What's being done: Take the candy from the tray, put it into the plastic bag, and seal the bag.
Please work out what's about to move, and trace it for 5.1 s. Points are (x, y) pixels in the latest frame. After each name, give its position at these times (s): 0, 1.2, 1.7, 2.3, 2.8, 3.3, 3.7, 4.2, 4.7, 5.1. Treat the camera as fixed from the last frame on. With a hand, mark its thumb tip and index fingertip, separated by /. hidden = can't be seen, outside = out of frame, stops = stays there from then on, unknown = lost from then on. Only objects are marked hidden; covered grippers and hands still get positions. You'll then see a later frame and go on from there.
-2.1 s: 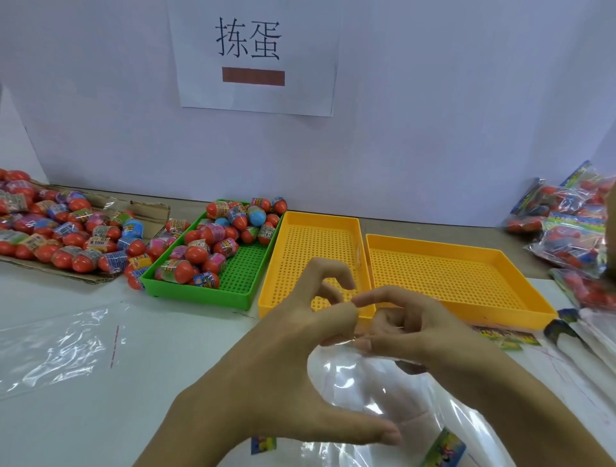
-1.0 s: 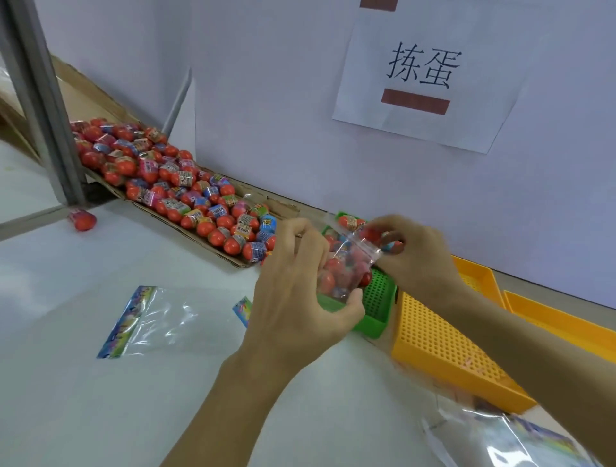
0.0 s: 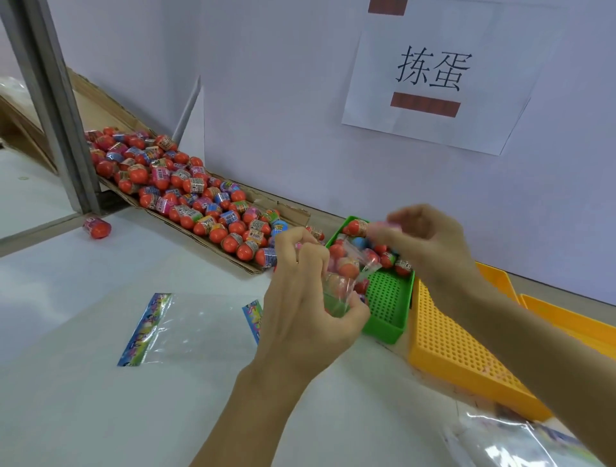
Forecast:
clear plastic bag with colorful header: (322, 284) (309, 260) (321, 283) (327, 288) (342, 286) (399, 305) (379, 301) (388, 312) (404, 301) (407, 308)
red candy egg with pink wrapper: hidden hidden hidden hidden hidden hidden (379, 331) (379, 339) (395, 328) (422, 332)
red candy egg with pink wrapper: (383, 232) (308, 286) (333, 292) (341, 300) (349, 307) (408, 318) (373, 295) (361, 328) (383, 317) (388, 329)
red candy egg with pink wrapper: hidden hidden (370, 224) (346, 280) (359, 279) (387, 311) (355, 273) (377, 297) (387, 272) (393, 271)
left hand: (359, 292)/(330, 272) (334, 259)/(292, 256) (350, 276)/(323, 259) (363, 281)/(330, 265) (386, 295)/(348, 250) (436, 344)/(403, 268) (413, 309)/(383, 270) (391, 284)/(381, 265) (397, 297)/(396, 269) (404, 288)/(394, 257)
right hand: (364, 230)/(384, 218) (364, 274)/(355, 258) (363, 234)/(368, 206) (357, 272)/(357, 264) (381, 268)/(376, 263) (410, 236)/(414, 231) (445, 240)/(443, 205) (395, 307)/(379, 307) (420, 284)/(393, 277) (412, 296)/(394, 292)

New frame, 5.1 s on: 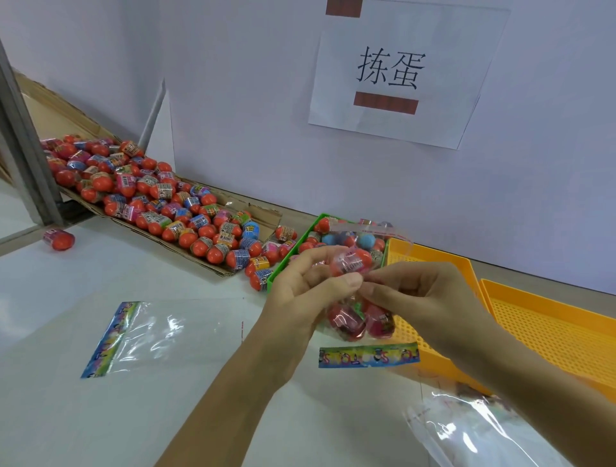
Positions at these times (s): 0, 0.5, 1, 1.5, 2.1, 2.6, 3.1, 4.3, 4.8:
clear plastic bag with colorful header: (364, 299) (329, 313) (325, 312) (326, 319) (322, 337) (322, 344) (360, 328) (459, 409) (474, 411)
red candy egg with pink wrapper: (378, 321) (325, 343) hidden hidden hidden hidden hidden (478, 441) (492, 441)
red candy egg with pink wrapper: (346, 320) hidden hidden hidden hidden hidden hidden (440, 422) (448, 422)
red candy egg with pink wrapper: (350, 265) (325, 306) (315, 306) (317, 315) (320, 327) (326, 330) (358, 320) (447, 395) (455, 389)
red candy egg with orange wrapper: (342, 293) (342, 293) (342, 293) (344, 280) (346, 265) (351, 317) (374, 287) (496, 390) (509, 392)
left hand: (360, 280)/(353, 251) (320, 263)/(315, 223) (335, 289)/(329, 279) (324, 288)/(330, 299) (343, 321)/(341, 313) (348, 333)/(339, 305) (387, 323)/(354, 284) (468, 363)/(470, 355) (466, 345)/(464, 351)
right hand: (366, 287)/(351, 284) (361, 262)/(365, 237) (351, 267)/(349, 242) (335, 296)/(332, 279) (351, 267)/(337, 250) (361, 307)/(342, 311) (394, 265)/(387, 250) (482, 363)/(485, 356) (516, 353)/(480, 334)

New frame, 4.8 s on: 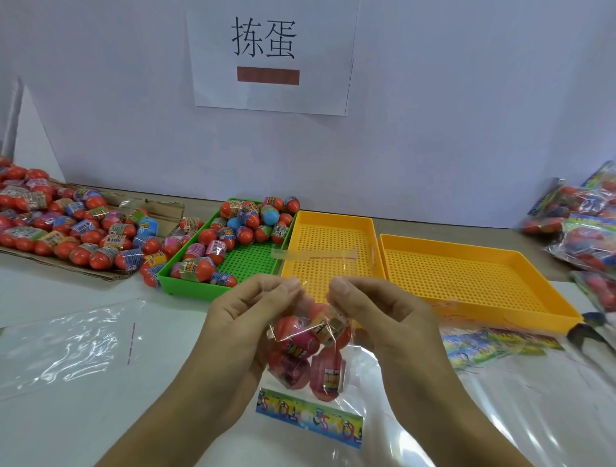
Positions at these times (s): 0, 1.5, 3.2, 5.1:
clear plastic bag with colorful header: (313, 351) (311, 341) (292, 403) (267, 340)
red candy egg with pink wrapper: (327, 374) (328, 369) (285, 442) (271, 369)
red candy egg with pink wrapper: (289, 367) (290, 368) (260, 422) (242, 357)
red candy egg with pink wrapper: (297, 336) (298, 337) (284, 405) (247, 331)
red candy egg with orange wrapper: (330, 326) (331, 328) (316, 412) (279, 332)
left hand: (299, 293)/(310, 300) (294, 290)/(310, 286) (315, 330)/(343, 327) (253, 254)/(258, 258)
right hand: (339, 291)/(329, 281) (324, 300)/(316, 316) (327, 317)/(324, 306) (422, 287)/(435, 296)

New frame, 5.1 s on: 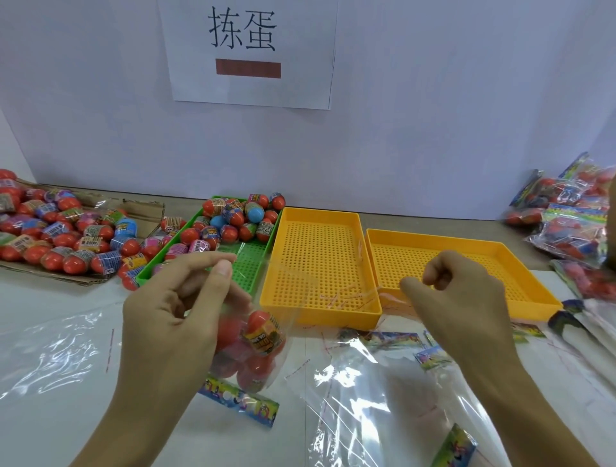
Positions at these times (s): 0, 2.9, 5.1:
clear plastic bag with colorful header: (250, 342) hidden (597, 168)

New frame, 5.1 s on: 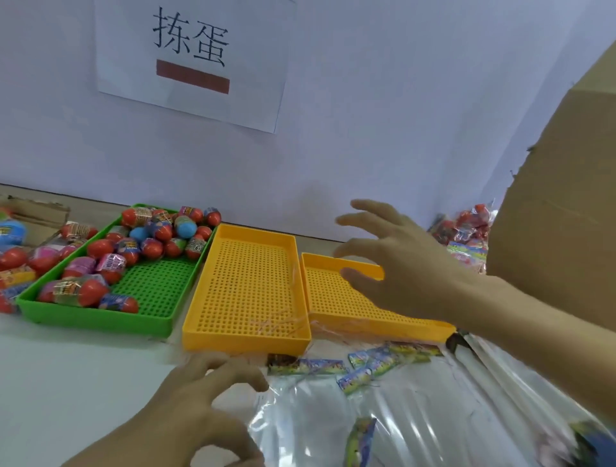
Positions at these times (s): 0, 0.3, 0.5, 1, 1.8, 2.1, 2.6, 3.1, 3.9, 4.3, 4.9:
clear plastic bag with colorful header: (308, 419) (239, 311) (217, 325) (208, 299) (199, 342) (220, 365) (187, 394) (195, 391) (158, 328) (60, 296) (51, 265)
right hand: (339, 266)/(329, 250) (297, 244)/(278, 236) (236, 303)/(237, 304) (278, 298)/(311, 264) (214, 390)/(212, 319) (233, 355)/(251, 315) (235, 343)/(231, 364) (245, 335)/(237, 355) (170, 319)/(152, 299) outside/(6, 220) (114, 292)/(100, 295)

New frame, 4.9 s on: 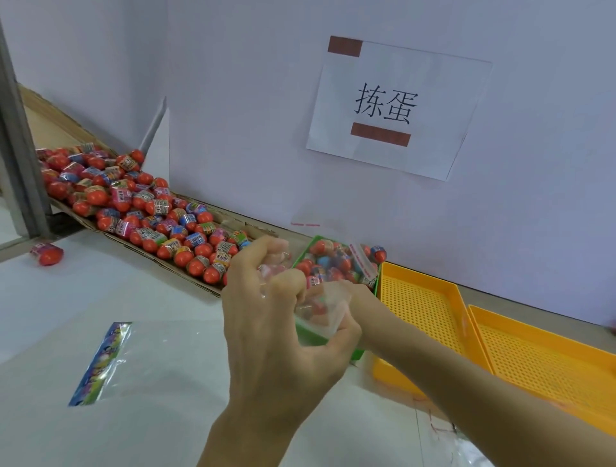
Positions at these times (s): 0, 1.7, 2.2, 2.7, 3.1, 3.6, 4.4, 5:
clear plastic bag with colorful header: (318, 289) (307, 321) (319, 324) (368, 320) (379, 329) (391, 330) (401, 296) (384, 341)
red candy egg with blue wrapper: hidden hidden hidden (368, 350) (379, 362) (396, 359) (412, 326) (390, 378)
red candy egg with green-brown wrapper: hidden (374, 248) (374, 294) (373, 328) (354, 330) (363, 346) (380, 318) (365, 358)
left hand: (350, 305)/(309, 285) (308, 298)/(288, 260) (361, 314)/(339, 301) (408, 344)/(344, 261) (399, 329)/(358, 278) (386, 307)/(358, 264) (375, 306)/(381, 295) (367, 303)/(388, 253)
right hand: (315, 310)/(315, 313) (361, 267)/(352, 218) (369, 277)/(375, 236) (402, 284)/(399, 255) (426, 286)/(420, 250) (440, 276)/(439, 243) (407, 304)/(404, 308) (398, 344)/(388, 333)

